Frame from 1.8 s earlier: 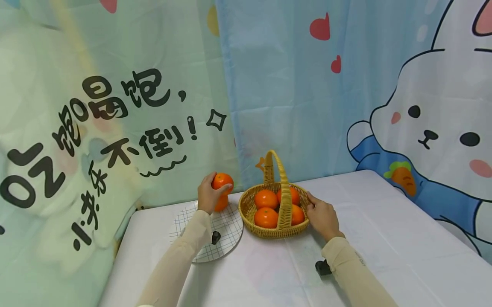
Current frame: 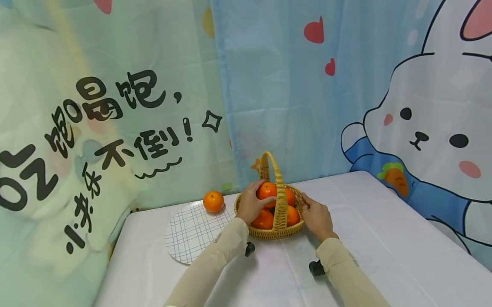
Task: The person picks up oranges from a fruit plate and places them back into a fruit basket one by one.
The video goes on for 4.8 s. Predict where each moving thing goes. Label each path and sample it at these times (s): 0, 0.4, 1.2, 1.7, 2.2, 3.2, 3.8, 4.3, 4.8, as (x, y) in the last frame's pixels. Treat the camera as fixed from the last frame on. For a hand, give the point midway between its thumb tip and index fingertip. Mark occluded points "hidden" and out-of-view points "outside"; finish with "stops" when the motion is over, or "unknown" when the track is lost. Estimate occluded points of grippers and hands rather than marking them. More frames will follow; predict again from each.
round bright orange: (214, 202) (214, 202) (214, 202) (214, 202) (214, 202) (214, 202) (212, 201) (215, 195) (220, 191)
left hand: (286, 185) (285, 186) (269, 185) (254, 185) (242, 184) (230, 196) (231, 195) (234, 190) (239, 186)

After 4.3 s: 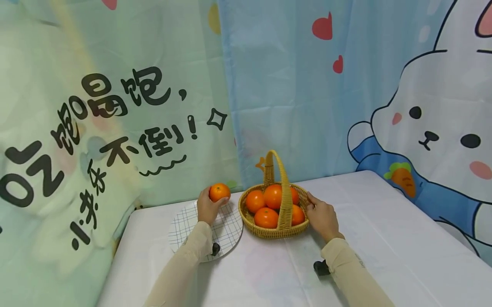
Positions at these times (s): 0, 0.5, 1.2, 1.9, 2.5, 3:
round bright orange: (219, 194) (224, 190) (240, 197) (247, 202) stops
left hand: (238, 189) (243, 185) (258, 191) (265, 196) (265, 196) (253, 198)

